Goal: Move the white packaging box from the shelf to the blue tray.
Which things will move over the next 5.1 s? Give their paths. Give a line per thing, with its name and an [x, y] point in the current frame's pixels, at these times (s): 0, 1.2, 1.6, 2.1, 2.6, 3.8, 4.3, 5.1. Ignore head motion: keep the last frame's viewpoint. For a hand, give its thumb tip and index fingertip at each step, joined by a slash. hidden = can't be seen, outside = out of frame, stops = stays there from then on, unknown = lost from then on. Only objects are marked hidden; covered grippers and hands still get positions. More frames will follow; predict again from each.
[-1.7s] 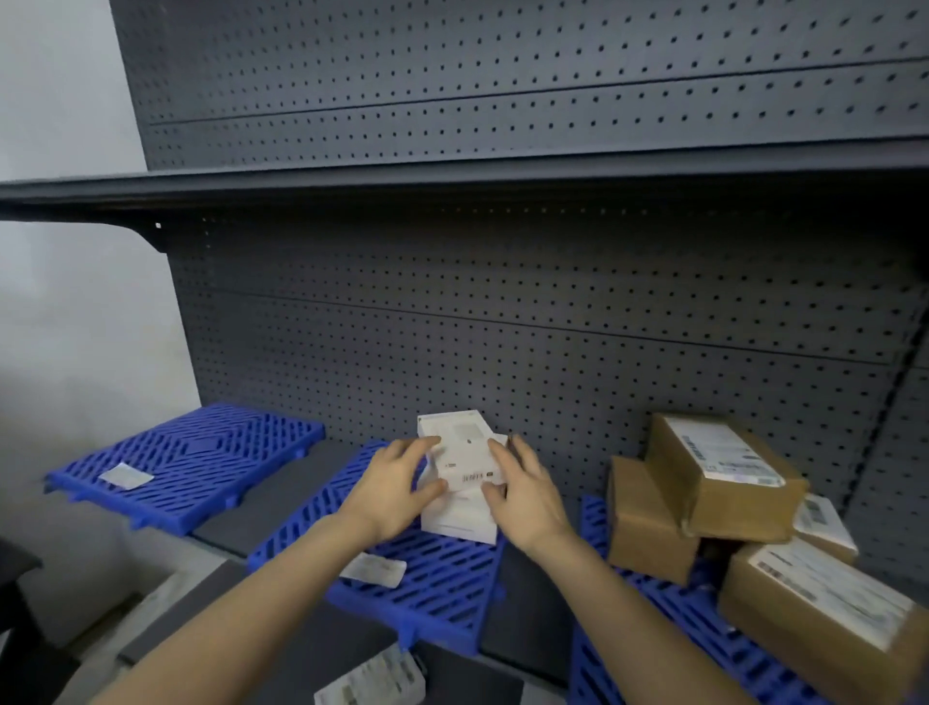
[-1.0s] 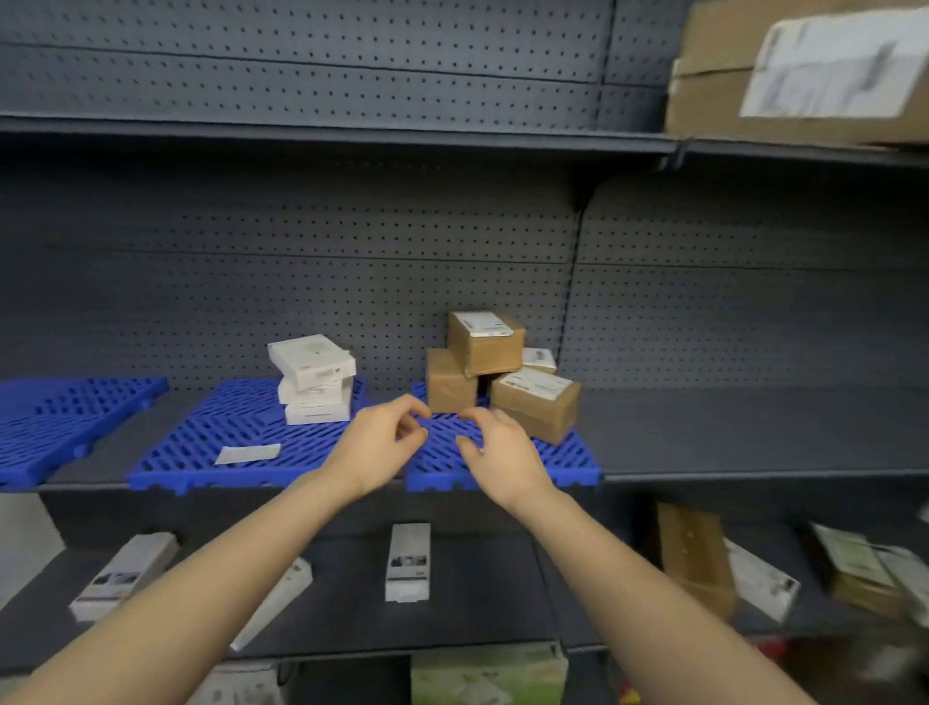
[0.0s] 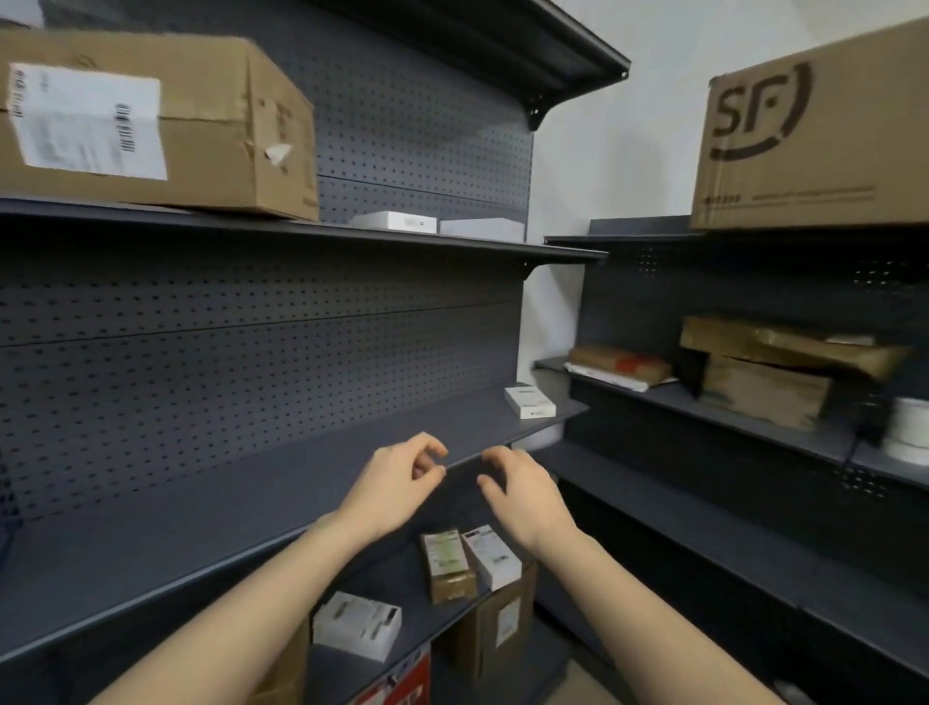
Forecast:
flat white box with barcode label: [530, 401] [532, 399] [481, 389] [261, 457] outside outside outside outside
left hand: [443, 467]/[447, 454] [535, 417]/[523, 397] [491, 403]/[481, 388] [310, 484]/[301, 457] outside outside outside [389, 254]/[391, 230]
right hand: [480, 472]/[481, 448] [539, 418]/[538, 399] [498, 402]/[488, 384] [324, 471]/[303, 439] outside outside outside [420, 286]/[420, 266]

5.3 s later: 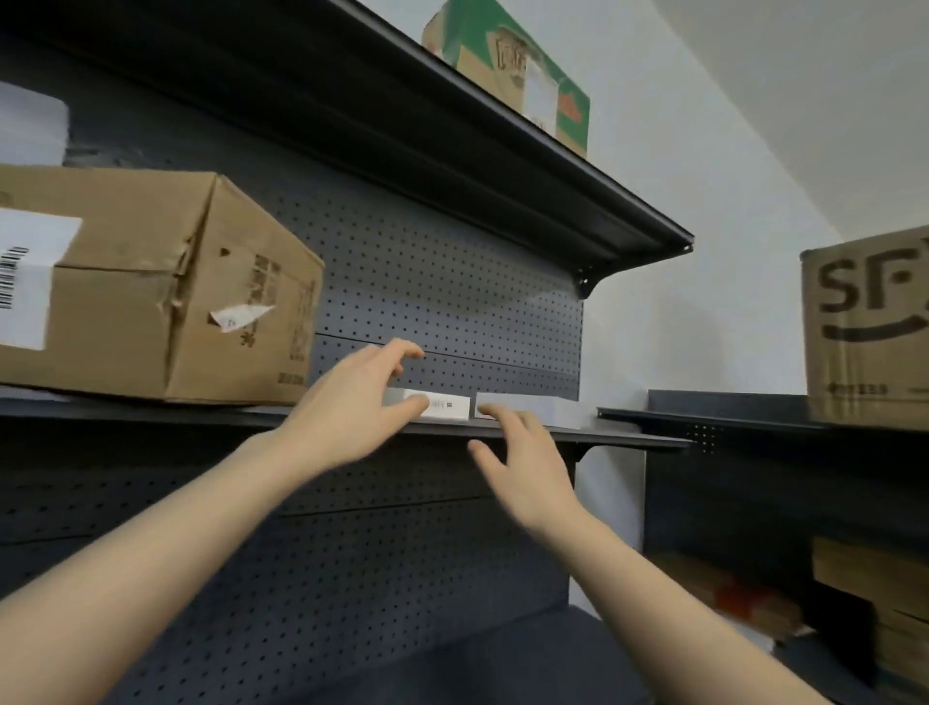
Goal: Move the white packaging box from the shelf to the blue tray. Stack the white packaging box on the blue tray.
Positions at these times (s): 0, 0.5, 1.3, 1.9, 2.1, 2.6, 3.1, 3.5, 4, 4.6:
flat white box with product picture: [431, 406] [421, 405] [350, 478] hidden hidden hidden hidden hidden hidden hidden
left hand: [432, 395]/[427, 349] [447, 399]/[431, 380] [380, 593]/[387, 523] unknown
right hand: [472, 438]/[479, 402] [461, 406]/[462, 392] [447, 558]/[453, 510] unknown

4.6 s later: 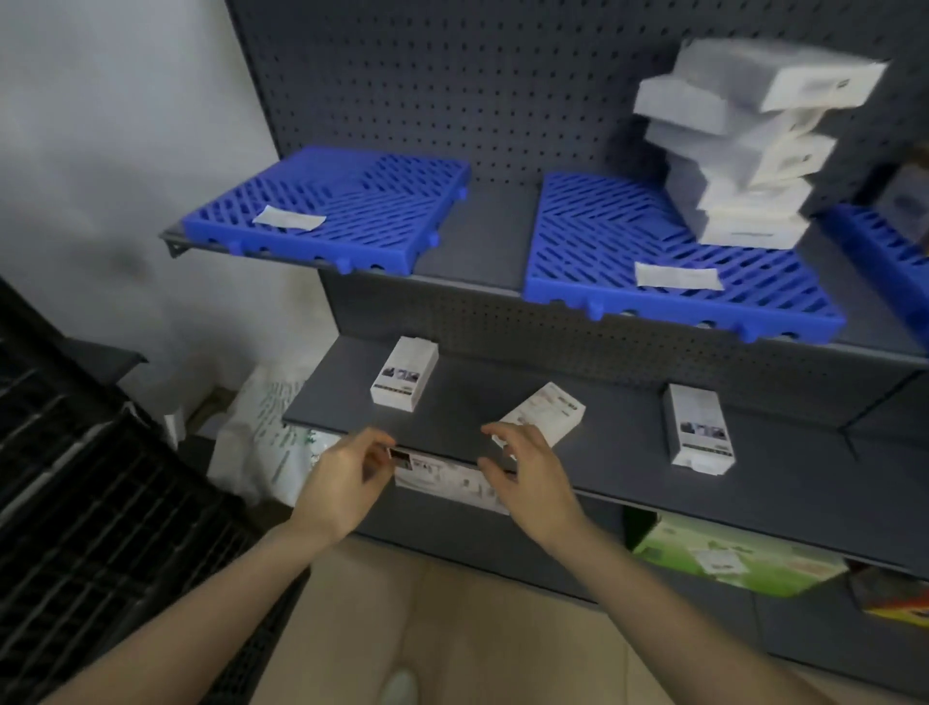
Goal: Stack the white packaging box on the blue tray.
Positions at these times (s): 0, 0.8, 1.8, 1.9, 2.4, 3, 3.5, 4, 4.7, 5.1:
thick white box with photo strip: [405, 372] [395, 366] [292, 403] [263, 384] [296, 168] [389, 149] [397, 172] stops
thick white box with shipping label: [543, 417] [543, 417] [543, 417] [543, 417] [543, 417] [543, 417] [543, 417] [543, 417] [537, 422] [529, 431]
left hand: [388, 469]/[393, 450] [383, 396]/[385, 372] [266, 439]/[267, 406] [234, 428]/[228, 394] [257, 209]/[261, 162] [367, 195]/[368, 157] [394, 231]/[400, 218] [482, 472]/[488, 450] [502, 449]/[509, 419] [500, 441]/[508, 424]
right hand: [482, 457]/[480, 426] [385, 401]/[405, 374] [318, 443]/[315, 384] [294, 432]/[289, 361] [319, 215]/[322, 151] [394, 197]/[412, 148] [436, 225]/[438, 213] [545, 491]/[552, 461] [519, 458]/[538, 432] [527, 462]/[537, 437]

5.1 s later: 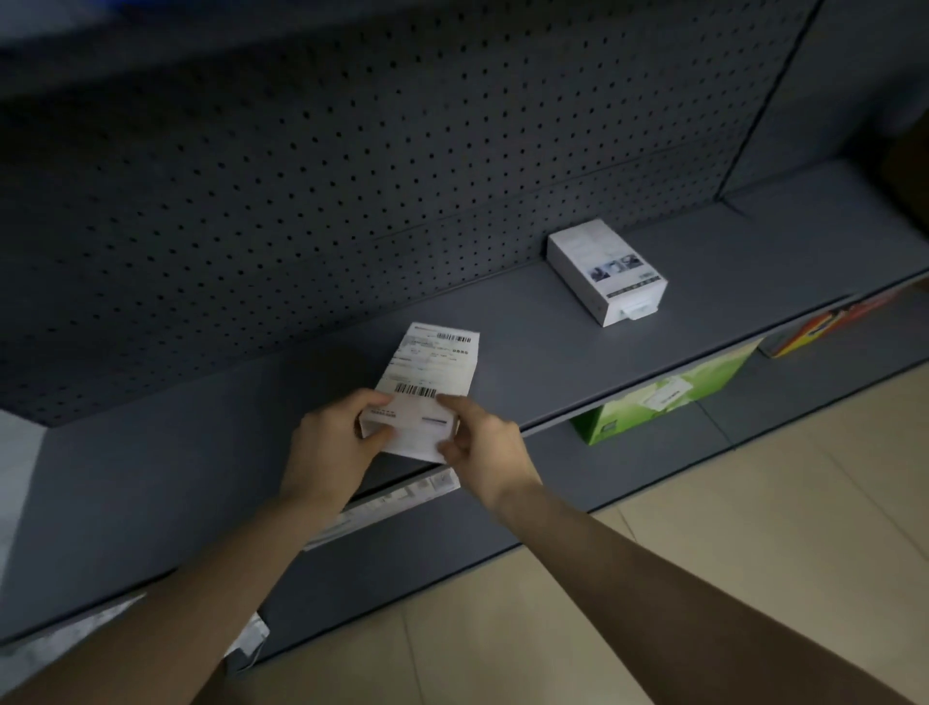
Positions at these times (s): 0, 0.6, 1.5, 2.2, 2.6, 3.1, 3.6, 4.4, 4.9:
thick white box with shipping label: [424, 390] [411, 518] hidden outside outside stops
thick white box with photo strip and hang tab: [605, 270] [605, 270] [605, 270] [605, 270] [605, 270] [605, 270] [605, 270] [639, 262] outside

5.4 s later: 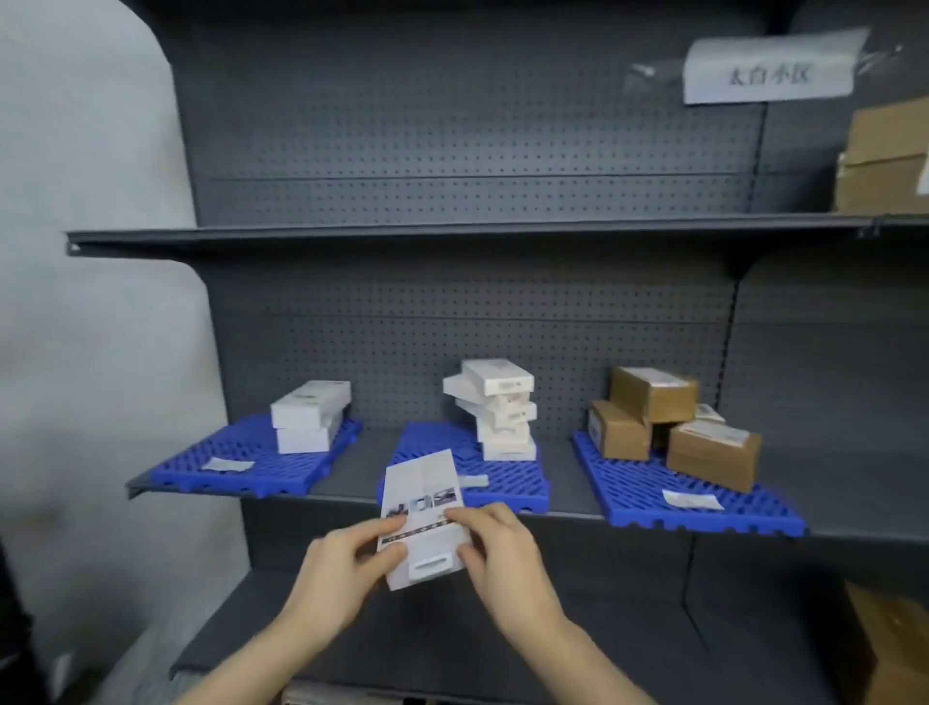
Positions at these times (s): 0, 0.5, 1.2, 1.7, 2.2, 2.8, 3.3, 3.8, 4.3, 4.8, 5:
thick white box with photo strip and hang tab: [422, 517] [292, 392] [307, 386] [302, 377] stops
left hand: [404, 555]/[408, 525] [256, 391]/[261, 380] [279, 384]/[281, 367] [407, 357]/[413, 353] [858, 440]/[879, 439] outside outside outside outside outside outside
right hand: [463, 548]/[442, 508] [300, 391]/[291, 371] [297, 398]/[307, 366] [441, 368]/[447, 356] outside outside outside outside outside outside outside

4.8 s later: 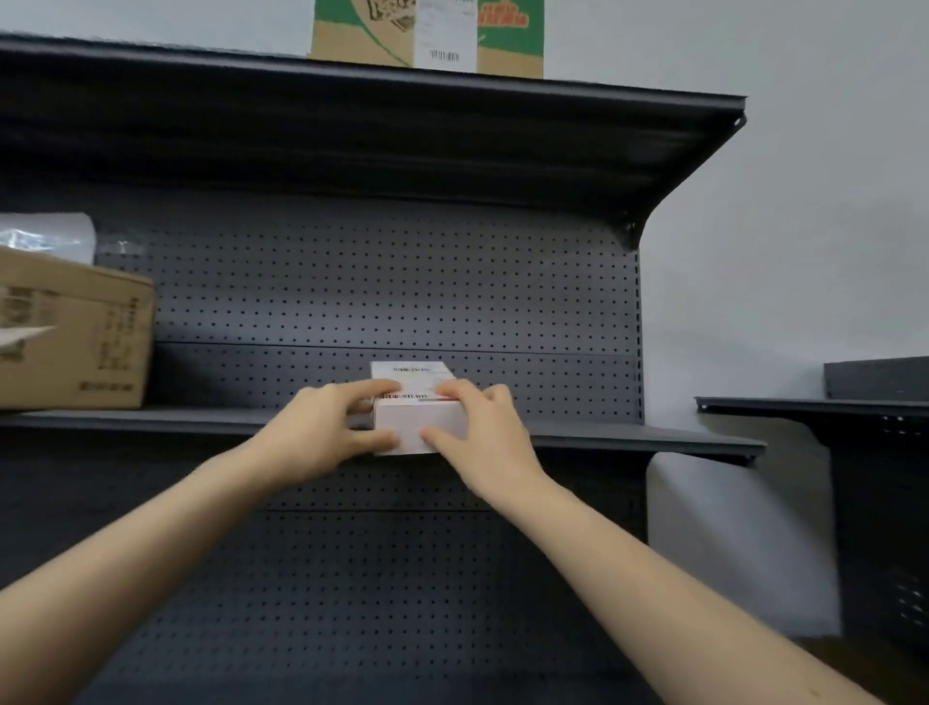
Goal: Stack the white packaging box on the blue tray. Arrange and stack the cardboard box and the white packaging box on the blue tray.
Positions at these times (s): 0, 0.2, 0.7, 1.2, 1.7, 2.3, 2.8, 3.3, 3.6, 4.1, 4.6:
thick white box with red-marked label: [417, 407] [330, 444] outside hidden outside outside outside outside outside hidden hidden
left hand: [400, 436]/[404, 379] [281, 543]/[298, 453] outside unknown
right hand: [425, 423]/[434, 383] [328, 516]/[335, 457] outside unknown

